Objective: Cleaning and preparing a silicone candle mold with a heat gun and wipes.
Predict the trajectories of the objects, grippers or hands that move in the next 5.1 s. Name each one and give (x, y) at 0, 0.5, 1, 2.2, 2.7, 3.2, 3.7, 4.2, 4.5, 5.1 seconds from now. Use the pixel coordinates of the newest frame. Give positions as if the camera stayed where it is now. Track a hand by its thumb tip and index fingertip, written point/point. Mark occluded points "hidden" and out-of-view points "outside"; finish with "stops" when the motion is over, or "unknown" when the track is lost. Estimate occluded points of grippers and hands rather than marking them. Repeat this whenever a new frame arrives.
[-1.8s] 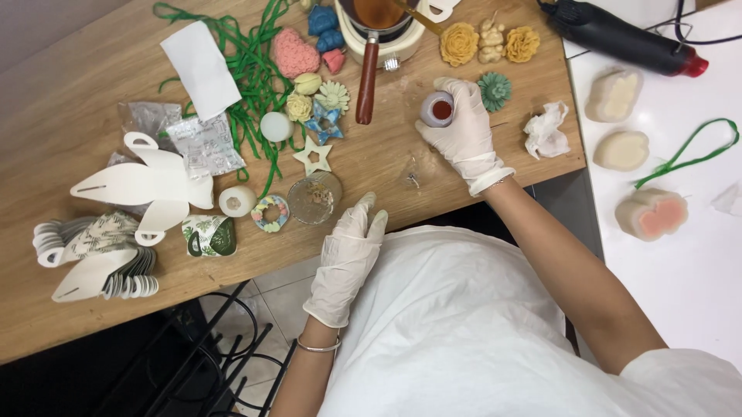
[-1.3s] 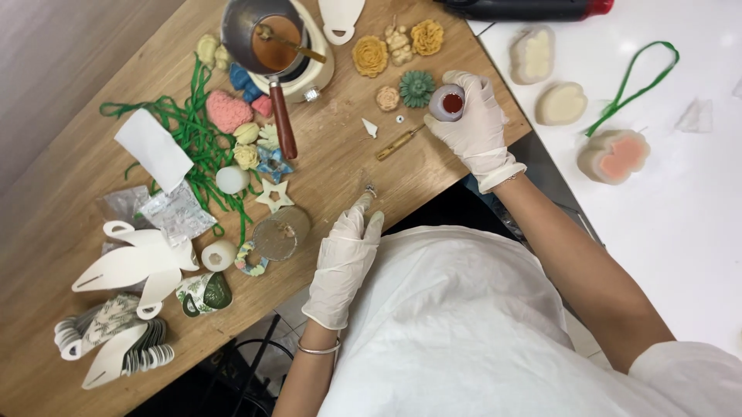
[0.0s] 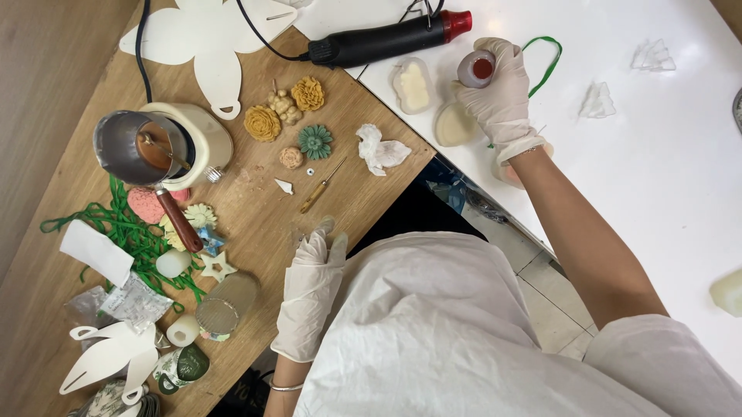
small dye bottle with red cap: (477, 70) (482, 65) (483, 62) (461, 69) stops
small white pointed scraper piece: (284, 186) (284, 186) (284, 186) (284, 186) hidden hidden hidden (260, 159) (257, 155) (251, 172)
left hand: (342, 239)/(331, 223) (344, 235)/(331, 220) (345, 231)/(333, 216) (328, 256)/(315, 241) (294, 312)/(296, 309) (286, 263)/(274, 254) (284, 272)/(270, 261) (285, 268)/(282, 264) (286, 273)/(278, 263) (296, 229)/(274, 220)
right hand: (454, 85)/(481, 47) (457, 83)/(486, 45) (455, 78)/(487, 41) (468, 100)/(478, 49) (307, 180)/(304, 169) (282, 146)/(293, 142) (277, 138)/(276, 133) (275, 148)/(272, 142) (271, 143)/(273, 137) (267, 159)/(263, 152)

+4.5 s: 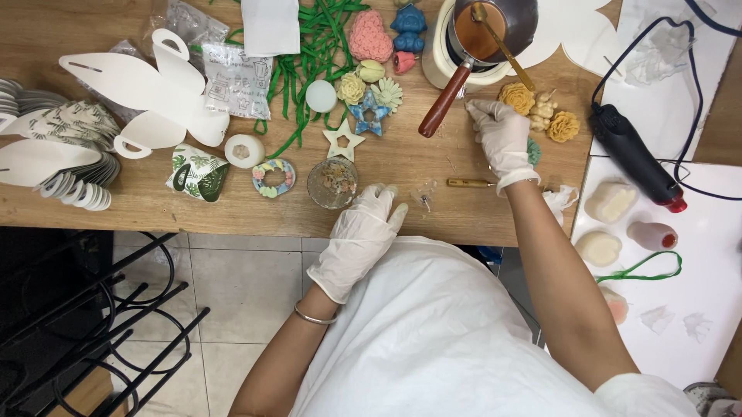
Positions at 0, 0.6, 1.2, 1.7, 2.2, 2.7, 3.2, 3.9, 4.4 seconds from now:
small white pointed scraper piece: (470, 107) (450, 109) (447, 114) (439, 121) (432, 128) (527, 35) outside outside outside
left hand: (403, 209)/(392, 191) (430, 185)/(419, 158) (438, 168)/(423, 149) (434, 161)/(424, 146) (425, 171)/(426, 153) (503, 99)/(518, 24) outside outside outside
right hand: (469, 108)/(470, 105) (448, 111)/(452, 104) (450, 119)/(447, 115) (452, 128)/(455, 127) (429, 133)/(432, 130) (517, 42)/(515, 48) outside outside outside

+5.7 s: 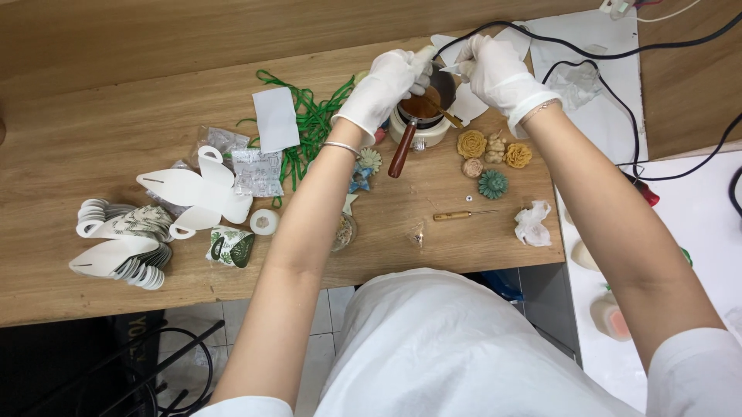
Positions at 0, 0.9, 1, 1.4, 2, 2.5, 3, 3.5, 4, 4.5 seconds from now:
small white pointed scraper piece: (450, 70) (453, 193) (450, 196) (436, 195) (423, 193) (414, 191) (423, 156) (433, 72) (443, 83) (462, 78)
left hand: (433, 54)/(429, 78) (357, 184)/(369, 182) (379, 203)/(387, 201) (405, 237)/(398, 236) (416, 227)/(403, 191) (410, 220)/(404, 188) (428, 197)/(420, 159) (436, 75)/(430, 62) (420, 81)/(415, 71) (439, 86)/(424, 83)
right hand: (467, 67)/(466, 64) (455, 199)/(454, 193) (451, 197)/(454, 193) (437, 197)/(440, 193) (419, 190)/(422, 190) (416, 194)/(416, 191) (429, 159)/(427, 154) (439, 74)/(439, 69) (453, 86)/(451, 79) (467, 81)/(467, 74)

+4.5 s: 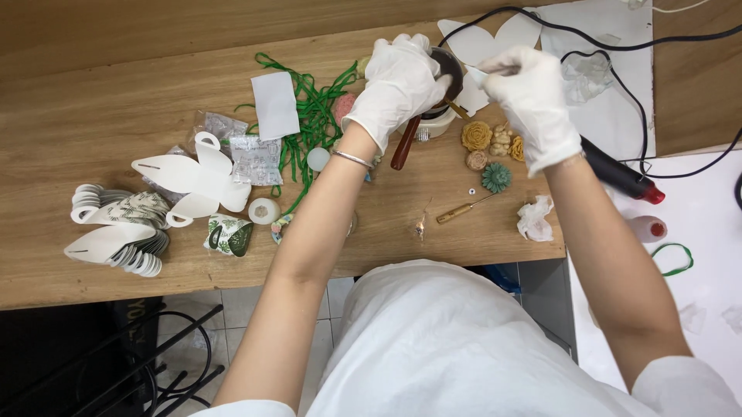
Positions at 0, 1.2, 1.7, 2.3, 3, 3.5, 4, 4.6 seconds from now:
small white pointed scraper piece: (475, 74) (408, 161) (401, 175) (409, 181) (438, 63) (443, 64) (470, 68) (420, 75)
left hand: (449, 80)/(433, 75) (364, 256)/(364, 241) (398, 239)/(379, 206) (424, 213)/(406, 188) (425, 67)/(425, 46) (431, 65)/(426, 57) (423, 56)/(406, 52) (415, 79)/(431, 79)
right hand: (480, 79)/(481, 70) (411, 164)/(412, 158) (403, 178)/(402, 169) (414, 182)/(412, 176) (442, 66)/(446, 56) (448, 62)/(449, 56) (474, 70)/(476, 65) (423, 76)/(426, 73)

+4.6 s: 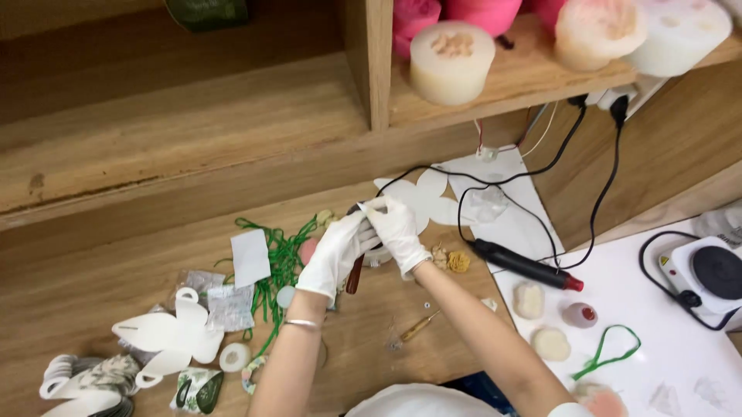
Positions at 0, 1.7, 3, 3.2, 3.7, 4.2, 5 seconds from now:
small white pointed scraper piece: (364, 208) hidden (392, 290) (384, 278) (350, 225) (351, 214) (351, 208)
round white silicone mold with four cavities: (678, 32) (688, 144) (360, 333) (361, 310) (352, 229) (362, 232) (355, 232)
left hand: (361, 212)/(374, 209) (402, 319)/(394, 291) (380, 358)/(330, 306) (382, 327)/(328, 286) (374, 239)/(323, 214) (376, 241)/(334, 211) (376, 240)/(331, 215)
right hand: (366, 209)/(369, 206) (626, 139)/outside (396, 290)/(398, 284) (395, 267)/(399, 266) (357, 231)/(346, 217) (360, 222)/(350, 212) (357, 213)/(352, 208)

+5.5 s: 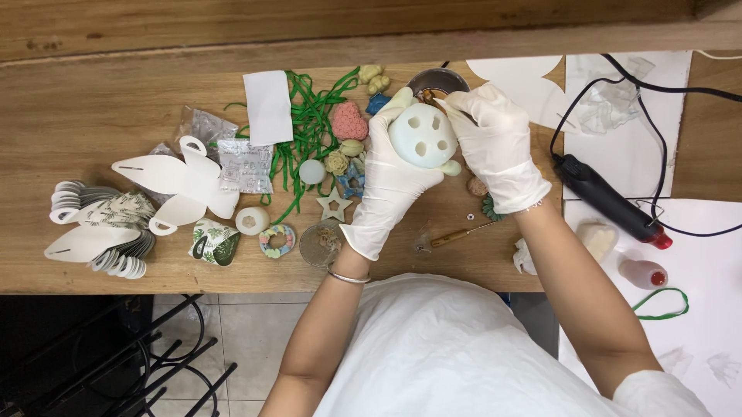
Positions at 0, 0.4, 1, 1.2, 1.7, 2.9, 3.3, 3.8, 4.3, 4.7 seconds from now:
small white pointed scraper piece: (442, 103) (449, 102) (470, 207) hidden hidden hidden hidden hidden (442, 230) (442, 230)
round white silicone mold with four cavities: (423, 136) (421, 135) (419, 162) (435, 183) (455, 233) (467, 230) (480, 215) (496, 195) (464, 143) (521, 128)
left hand: (457, 165)/(403, 111) (454, 170)/(402, 113) (460, 212)/(396, 110) (473, 232)/(415, 130) (489, 277)/(449, 178) (428, 195)/(444, 193) (451, 190)/(457, 174) (480, 189)/(484, 181) (455, 136)/(452, 110) (448, 118)/(450, 110)
right hand: (448, 111)/(447, 103) (447, 112)/(451, 106) (459, 203)/(462, 195) (458, 217)/(457, 211) (599, 204)/(621, 174) (500, 212)/(475, 202) (516, 195)/(490, 188) (519, 168)/(491, 170) (472, 138)/(475, 133) (545, 98)/(558, 97)

